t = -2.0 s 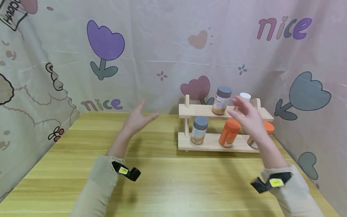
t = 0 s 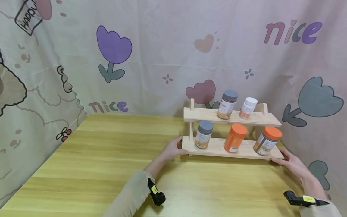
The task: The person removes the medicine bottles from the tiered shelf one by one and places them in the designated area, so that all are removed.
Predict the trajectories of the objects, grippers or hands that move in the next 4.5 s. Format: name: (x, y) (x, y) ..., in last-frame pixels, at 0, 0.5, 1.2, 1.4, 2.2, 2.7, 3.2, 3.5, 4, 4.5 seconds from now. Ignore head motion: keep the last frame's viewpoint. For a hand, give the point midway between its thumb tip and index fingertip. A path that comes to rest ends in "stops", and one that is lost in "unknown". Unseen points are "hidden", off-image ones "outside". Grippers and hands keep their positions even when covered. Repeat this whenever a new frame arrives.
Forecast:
two-tier wooden shelf: (232, 131) (229, 132) (215, 134) (208, 135) (188, 134) (171, 132) (165, 131) stops
small white medicine bottle: (248, 108) (245, 109) (232, 111) (226, 111) (205, 110) (188, 109) (182, 108) stops
gray-capped medicine bottle: (227, 105) (224, 105) (209, 107) (203, 108) (181, 107) (164, 105) (159, 104) stops
orange-capped bottle with white label: (267, 141) (264, 142) (250, 145) (244, 145) (222, 144) (204, 143) (198, 142) stops
solid orange medicine bottle: (235, 138) (232, 139) (217, 142) (210, 142) (188, 142) (170, 141) (164, 140) stops
gray-capped medicine bottle: (204, 134) (200, 135) (184, 138) (177, 139) (155, 138) (137, 137) (132, 136) stops
left hand: (183, 144) (180, 145) (164, 148) (157, 149) (135, 149) (120, 147) (115, 146) stops
right hand: (274, 154) (273, 156) (262, 159) (256, 159) (236, 158) (219, 156) (214, 153) (221, 138) (216, 110) (191, 102)

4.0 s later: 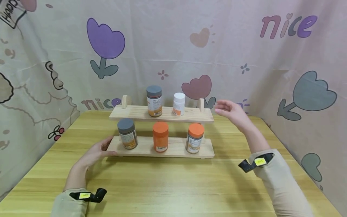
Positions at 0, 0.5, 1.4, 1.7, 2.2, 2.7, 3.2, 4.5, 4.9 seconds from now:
small white medicine bottle: (179, 104) (179, 104) (179, 105) (179, 105) (186, 103) (211, 101) (230, 116) (224, 130) (224, 130)
right hand: (213, 106) (187, 99) (176, 103) (176, 104) (183, 101) (209, 99) (229, 113) (223, 129) (224, 128)

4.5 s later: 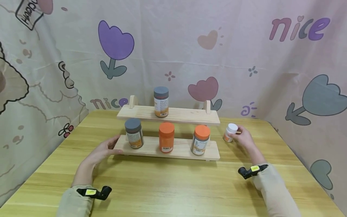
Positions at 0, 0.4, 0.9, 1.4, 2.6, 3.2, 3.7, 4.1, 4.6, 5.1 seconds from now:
gray-capped medicine bottle: (161, 102) (161, 102) (161, 102) (161, 102) (161, 102) (161, 102) (161, 102) (161, 102) (164, 103) (178, 101)
right hand: (229, 131) (231, 131) (239, 124) (238, 110) (179, 93) (162, 94) (157, 97) (157, 97) (160, 98) (175, 95)

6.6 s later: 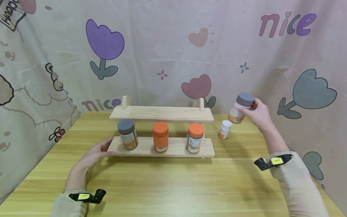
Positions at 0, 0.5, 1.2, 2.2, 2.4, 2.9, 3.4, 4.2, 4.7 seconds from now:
gray-capped medicine bottle: (241, 108) (249, 120) (243, 128) stops
right hand: (241, 103) (251, 115) (244, 124) (244, 126) (247, 126) (253, 118) (239, 112) (206, 122) (197, 129)

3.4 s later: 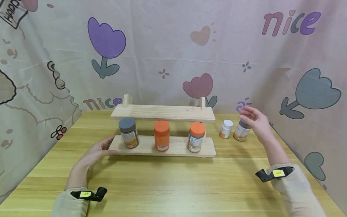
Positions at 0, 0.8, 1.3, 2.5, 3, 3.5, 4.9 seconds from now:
orange-capped bottle with white label: (196, 137) (196, 137) (196, 137) (201, 135) (215, 134) (230, 134) (233, 139)
right hand: (240, 112) (207, 121) (198, 128) (200, 130) (214, 129) (230, 128) (235, 134)

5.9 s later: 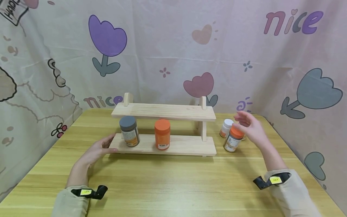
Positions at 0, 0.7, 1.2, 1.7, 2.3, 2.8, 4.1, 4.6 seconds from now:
solid orange medicine bottle: (163, 134) (163, 134) (163, 134) (162, 134) (163, 134) (167, 136) (213, 133) (238, 123)
right hand: (233, 118) (197, 117) (173, 124) (159, 130) (158, 131) (163, 132) (212, 128) (239, 116)

